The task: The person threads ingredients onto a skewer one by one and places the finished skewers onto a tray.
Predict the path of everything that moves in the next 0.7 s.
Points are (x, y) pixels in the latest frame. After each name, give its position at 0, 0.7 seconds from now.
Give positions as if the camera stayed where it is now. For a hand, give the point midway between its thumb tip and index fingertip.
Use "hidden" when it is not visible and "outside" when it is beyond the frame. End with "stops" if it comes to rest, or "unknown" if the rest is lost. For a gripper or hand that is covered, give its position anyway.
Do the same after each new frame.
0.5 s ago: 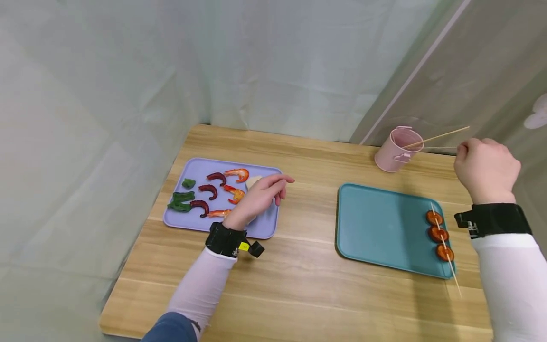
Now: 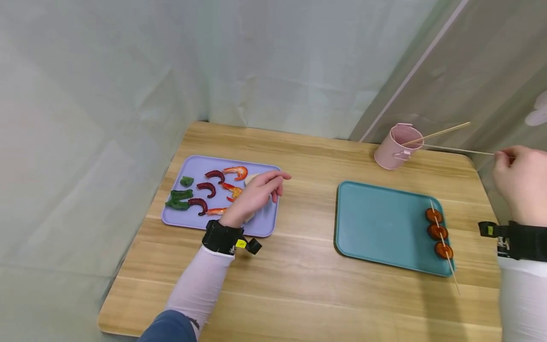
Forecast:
left hand: (277, 178) (259, 167)
right hand: (499, 155) (480, 171)

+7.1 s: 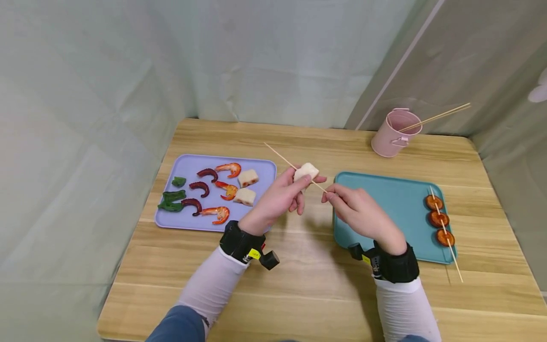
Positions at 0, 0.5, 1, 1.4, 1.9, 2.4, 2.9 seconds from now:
bamboo skewer: (301, 173) (300, 174) (301, 173) (303, 171) (312, 164) (317, 162) (322, 160)
white fish chunk: (306, 174) (310, 179) (312, 179) (315, 178) (323, 174) (329, 172) (333, 170)
left hand: (304, 175) (309, 180) (305, 179) (304, 177) (294, 171) (263, 166) (244, 187)
right hand: (316, 198) (313, 197) (314, 197) (317, 196) (325, 192) (331, 189) (335, 188)

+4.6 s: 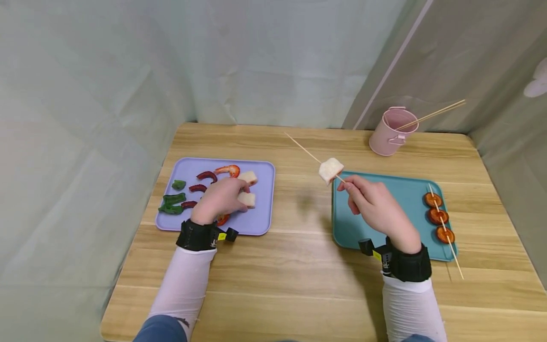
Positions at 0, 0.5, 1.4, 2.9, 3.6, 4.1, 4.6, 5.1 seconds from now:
bamboo skewer: (319, 161) (319, 162) (313, 170) (293, 183) (290, 182) stops
white fish chunk: (331, 170) (331, 170) (326, 177) (309, 190) (308, 190) (306, 189) (303, 190) (299, 190)
white fish chunk: (247, 199) (251, 193) (247, 163) (247, 158) (261, 166) (266, 169) (275, 176) (282, 179)
left hand: (239, 203) (245, 195) (241, 158) (237, 154) (255, 163) (260, 167) (271, 175) (275, 177)
right hand: (334, 187) (334, 187) (332, 193) (317, 204) (314, 205) (313, 204) (310, 206) (306, 206)

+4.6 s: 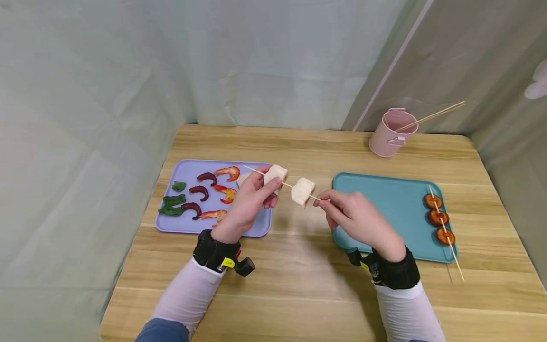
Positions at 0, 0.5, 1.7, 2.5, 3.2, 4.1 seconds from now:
bamboo skewer: (287, 184) (286, 185) (298, 176) (311, 169) (311, 170) (298, 180)
white fish chunk: (303, 191) (299, 191) (312, 181) (324, 175) (324, 175) (314, 185)
white fish chunk: (275, 177) (281, 180) (294, 173) (306, 166) (307, 166) (293, 177)
white fish chunk: (244, 180) (244, 180) hidden (247, 179) (248, 179) (251, 166)
left hand: (271, 176) (275, 178) (259, 171) (237, 178) (239, 178) (245, 162)
right hand: (309, 207) (306, 207) (318, 195) (331, 188) (331, 189) (321, 194)

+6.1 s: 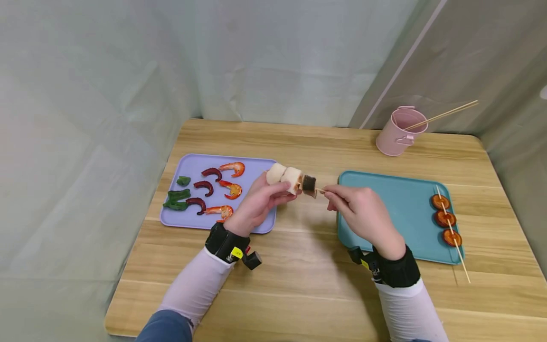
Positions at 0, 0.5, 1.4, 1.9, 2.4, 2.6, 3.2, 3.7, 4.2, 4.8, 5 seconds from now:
bamboo skewer: (295, 181) (294, 179) (300, 177) (327, 181) (376, 192) (411, 199) (431, 216) (433, 219) (430, 221) (427, 224) (426, 224)
white fish chunk: (309, 185) (306, 184) (310, 181) (338, 187) (387, 198) (421, 208) (439, 224) (440, 226) (437, 229) (431, 232) (431, 230)
white fish chunk: (291, 180) (288, 175) (292, 174) (321, 178) (369, 187) (403, 192) (425, 209) (428, 212) (427, 214) stops
white fish chunk: (276, 174) (273, 171) (277, 169) (305, 171) (356, 178) (391, 183) (414, 198) stops
left hand: (279, 178) (284, 174) (282, 174) (309, 179) (323, 188) (321, 188) (314, 181) (308, 176) (309, 176) (305, 173) (305, 173)
right hand: (315, 194) (317, 194) (318, 191) (345, 199) (392, 213) (424, 222) (443, 240) (442, 243) (442, 247) (433, 253) (432, 252)

